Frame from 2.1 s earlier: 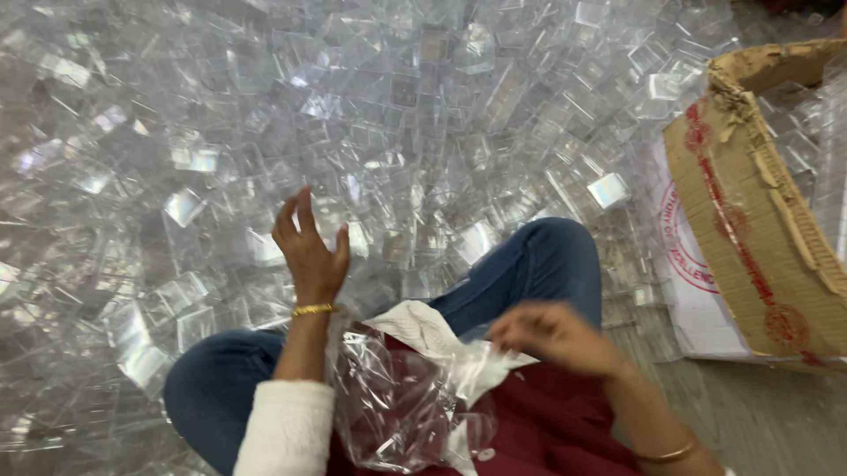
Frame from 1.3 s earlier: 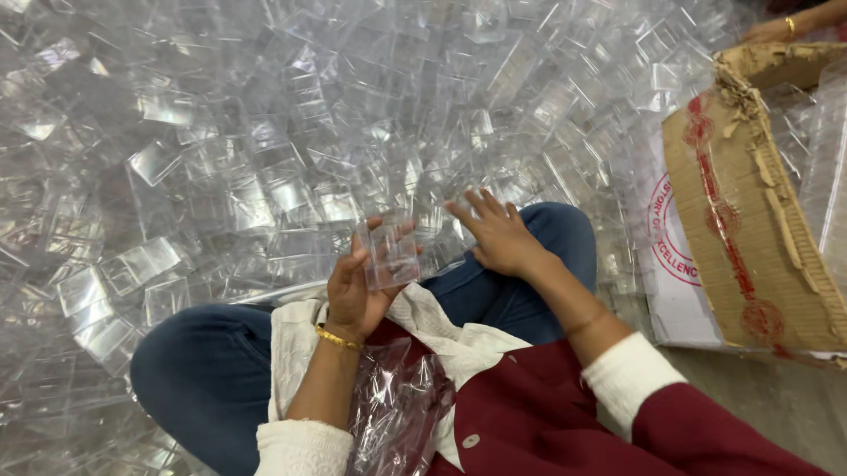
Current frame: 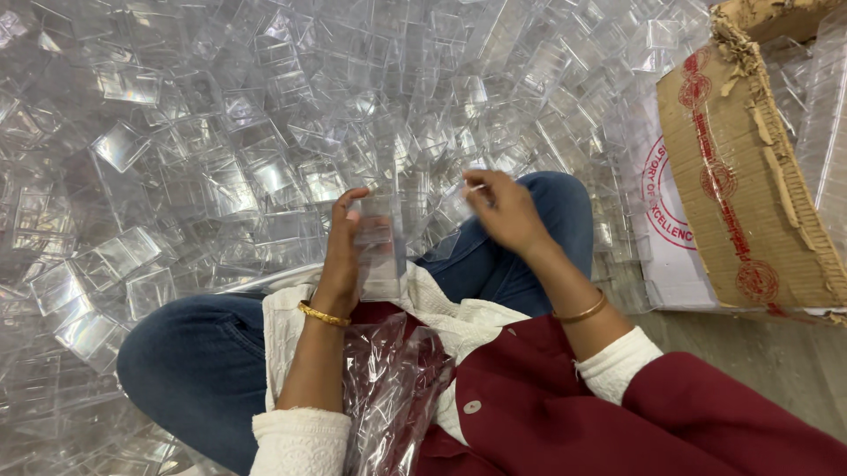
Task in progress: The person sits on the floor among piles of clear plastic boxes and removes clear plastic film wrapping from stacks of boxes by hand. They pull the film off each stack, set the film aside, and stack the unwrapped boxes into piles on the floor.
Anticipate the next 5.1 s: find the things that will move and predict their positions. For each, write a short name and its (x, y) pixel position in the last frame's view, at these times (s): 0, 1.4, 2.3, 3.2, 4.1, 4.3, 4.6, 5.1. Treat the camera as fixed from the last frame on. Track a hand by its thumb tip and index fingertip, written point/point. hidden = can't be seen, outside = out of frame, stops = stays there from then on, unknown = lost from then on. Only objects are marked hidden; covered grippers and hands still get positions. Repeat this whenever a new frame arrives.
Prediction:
long stack of clear plastic boxes: (380, 251) (397, 260) (423, 259) (395, 253) (387, 256) (384, 244) (409, 250) (412, 245)
left hand: (362, 209)/(373, 191) (398, 217)/(400, 186) (417, 238)/(426, 205) (387, 213)/(377, 184) (373, 222)/(364, 186) (373, 220)/(362, 182) (398, 232)/(398, 193) (397, 230)/(401, 195)
right hand: (455, 197)/(459, 173) (447, 180)/(449, 140) (444, 210)/(433, 180) (300, 243)/(280, 201) (417, 140)/(417, 135) (406, 193)/(412, 155) (462, 126)/(469, 123) (456, 154)/(448, 177)

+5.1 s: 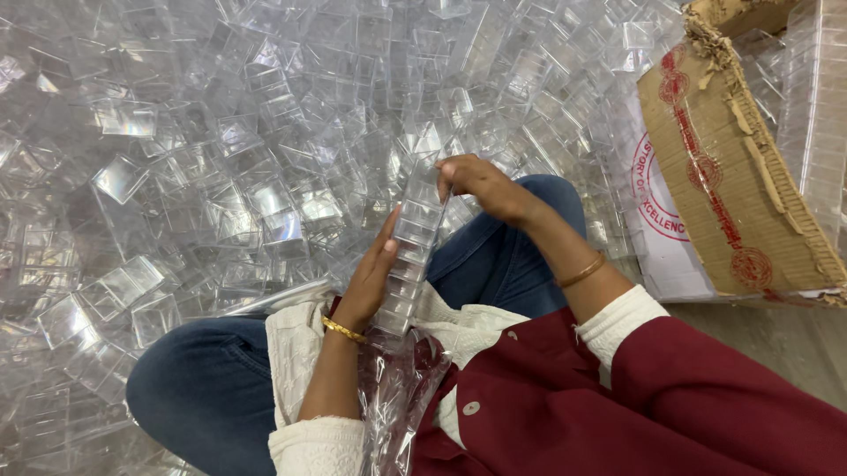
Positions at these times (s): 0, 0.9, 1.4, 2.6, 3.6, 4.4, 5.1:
long stack of clear plastic boxes: (412, 254) (411, 235) (426, 222) (409, 249) (393, 231) (375, 222) (386, 222)
left hand: (396, 240)/(398, 205) (397, 240)/(392, 204) (400, 252)/(397, 214) (390, 254)/(388, 217) (362, 222)/(361, 183) (255, 216)/(256, 188) (275, 226)/(287, 186)
right hand: (448, 163)/(443, 185) (447, 126)/(451, 149) (467, 143)/(469, 152) (489, 147)/(497, 111) (433, 288)/(418, 227) (450, 262)/(463, 209) (460, 253)/(465, 198)

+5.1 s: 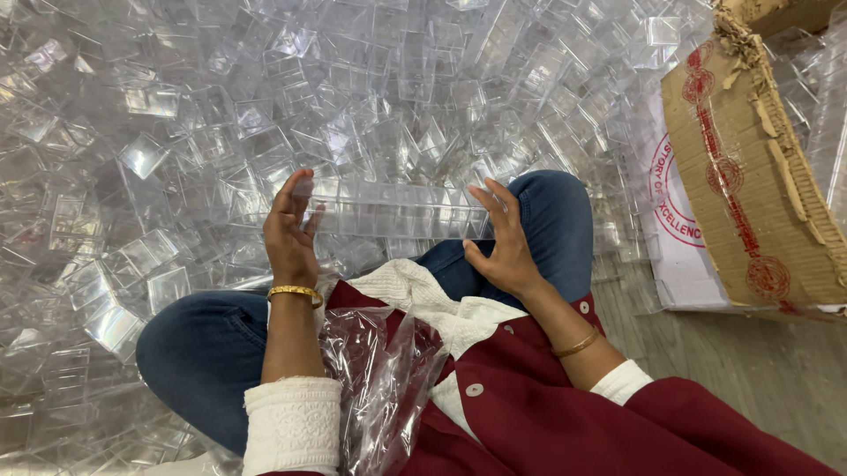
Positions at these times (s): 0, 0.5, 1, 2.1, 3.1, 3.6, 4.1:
left hand: (285, 209)/(299, 172) (290, 195)/(303, 182) (293, 204)/(308, 182) (298, 203)/(307, 182) (298, 193)/(312, 173) stops

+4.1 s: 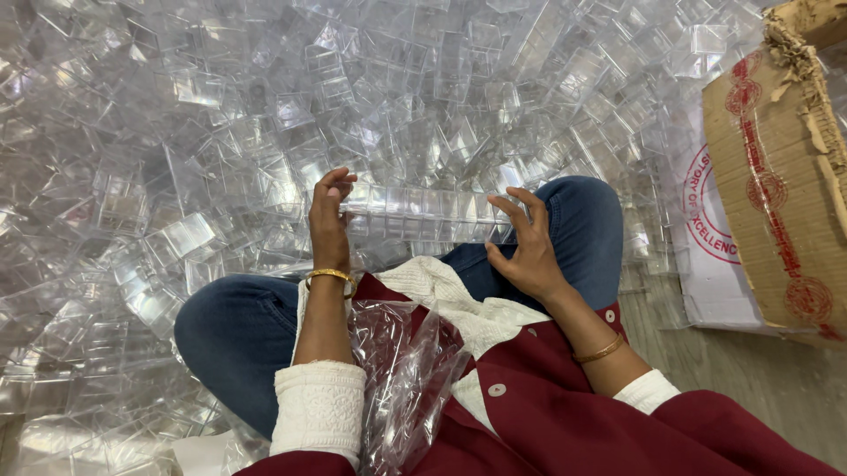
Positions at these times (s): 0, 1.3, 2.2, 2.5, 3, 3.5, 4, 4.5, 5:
clear plastic film bag: (404, 381) (404, 381) (404, 381) (404, 381) (404, 381) (404, 381) (404, 381) (404, 381) (358, 222)
long stack of clear plastic boxes: (423, 216) (432, 222) (420, 223) (424, 229) (441, 216) (460, 210) (457, 216) (537, 183) (566, 177)
left hand: (335, 189)/(346, 172) (344, 198)/(354, 186) (328, 187)/(365, 168) (302, 189)/(350, 153) (317, 184)/(354, 174) (353, 199)/(382, 187) (362, 198)/(381, 188) (421, 139)/(437, 97) (286, 139)/(285, 140)
right hand: (488, 249)/(492, 199) (490, 251)/(495, 196) (481, 262)/(469, 201) (477, 262)/(478, 202) (519, 240)/(523, 196) (527, 239)/(550, 179) (517, 247)/(523, 190) (548, 242)/(589, 189) (555, 249)/(604, 197)

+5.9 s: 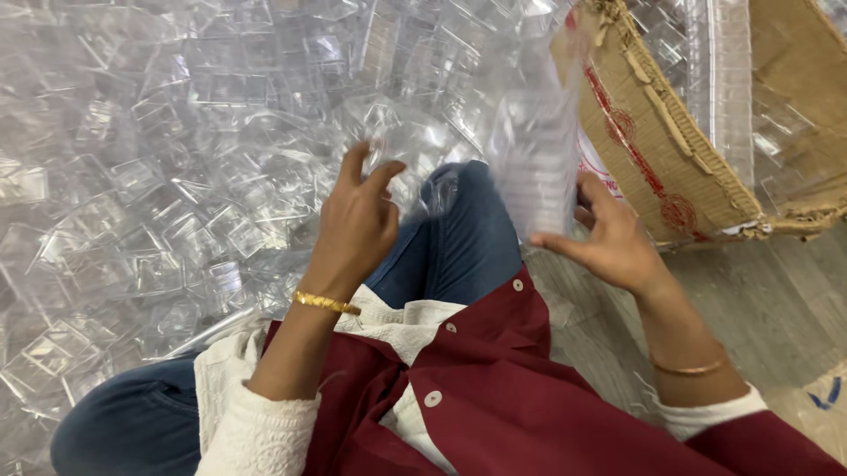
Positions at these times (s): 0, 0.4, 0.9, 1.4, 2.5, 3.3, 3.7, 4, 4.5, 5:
clear plastic film bag: (384, 165) (344, 193) (357, 184) (216, 131) (351, 152) (384, 81) (398, 113) (385, 176) (393, 250) (456, 243)
long stack of clear plastic boxes: (536, 159) (478, 227) (475, 251) (458, 244) (490, 270) (477, 246) (473, 235) (440, 237) (450, 264) (425, 269)
left hand: (382, 199)/(399, 177) (354, 231)/(391, 155) (466, 212)/(473, 173) (346, 154)/(382, 139) (485, 261)/(495, 243) (356, 167)/(385, 75) (391, 225)/(449, 153) (480, 263)/(509, 197) (525, 248)/(542, 209) (637, 275)/(646, 234)
right hand: (538, 241)/(563, 173) (527, 271)/(534, 211) (497, 289)/(502, 226) (513, 291)/(522, 230) (520, 270)/(500, 269) (524, 296)/(499, 248) (511, 278)/(500, 222) (494, 289)/(498, 243) (533, 303)/(514, 256) (512, 288)/(488, 240)

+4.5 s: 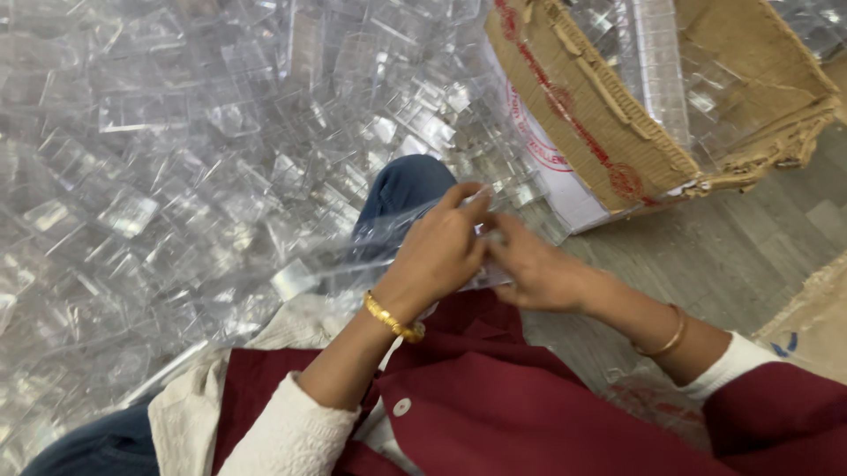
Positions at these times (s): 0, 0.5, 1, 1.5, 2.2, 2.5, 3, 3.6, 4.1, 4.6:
clear plastic film bag: (337, 258) (399, 242) (417, 256) (462, 247) (397, 273) stops
long stack of clear plastic boxes: (404, 262) (373, 273) (356, 311) (387, 306) (385, 314) stops
short stack of clear plastic boxes: hidden hidden hidden hidden hidden (118, 269) (130, 279) (224, 292) (185, 283) (110, 278)
left hand: (477, 236)/(490, 193) (586, 248)/(589, 205) (619, 203)/(605, 168) (457, 208)/(484, 152) (244, 275)/(187, 235) (72, 262)/(67, 241) (26, 279)/(82, 238) (193, 256)/(214, 222) (106, 251)/(140, 220) (11, 285)/(66, 248)
right hand: (496, 288)/(470, 243) (471, 277)/(441, 232) (473, 274)/(449, 242) (510, 302)/(501, 291) (288, 201)/(281, 166) (278, 278)/(263, 257) (281, 228)/(269, 187) (225, 235)/(231, 239) (218, 214)/(203, 149) (279, 203)/(244, 170)

